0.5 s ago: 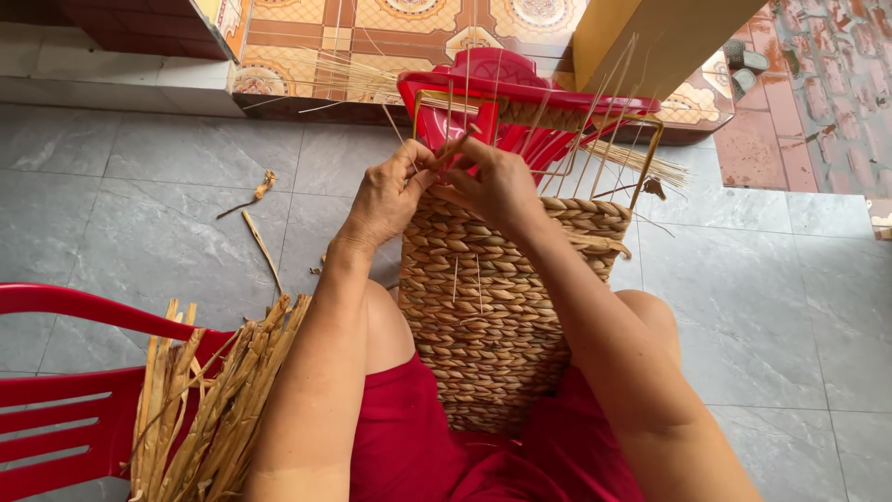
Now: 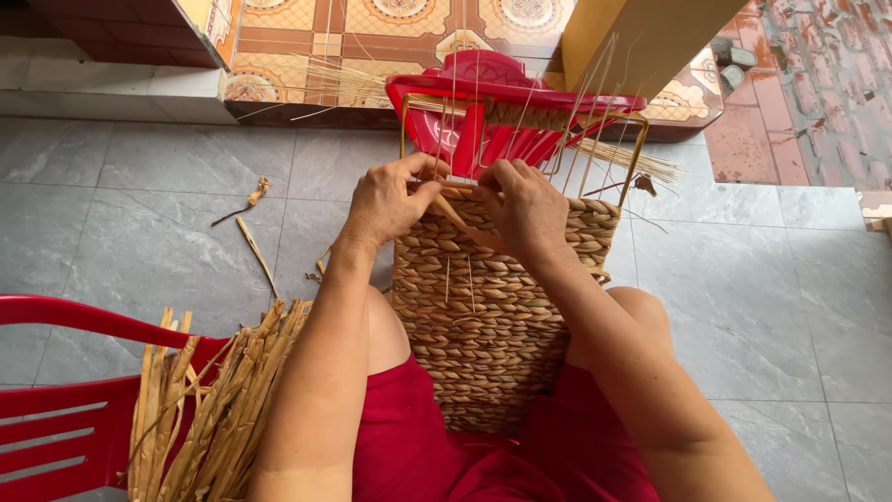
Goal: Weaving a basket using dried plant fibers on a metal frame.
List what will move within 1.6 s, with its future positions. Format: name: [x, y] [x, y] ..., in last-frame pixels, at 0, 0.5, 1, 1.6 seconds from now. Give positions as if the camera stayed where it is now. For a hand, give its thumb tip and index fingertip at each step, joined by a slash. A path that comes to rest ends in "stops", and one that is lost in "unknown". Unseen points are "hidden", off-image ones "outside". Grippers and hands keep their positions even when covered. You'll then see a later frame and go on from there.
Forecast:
left hand: [440, 180]/[442, 176] [403, 168]/[407, 168] [235, 301]/[209, 284] [220, 388]/[204, 388]
right hand: [477, 191]/[491, 184] [491, 192]/[508, 191] [501, 195]/[511, 192] [500, 201]/[507, 196]

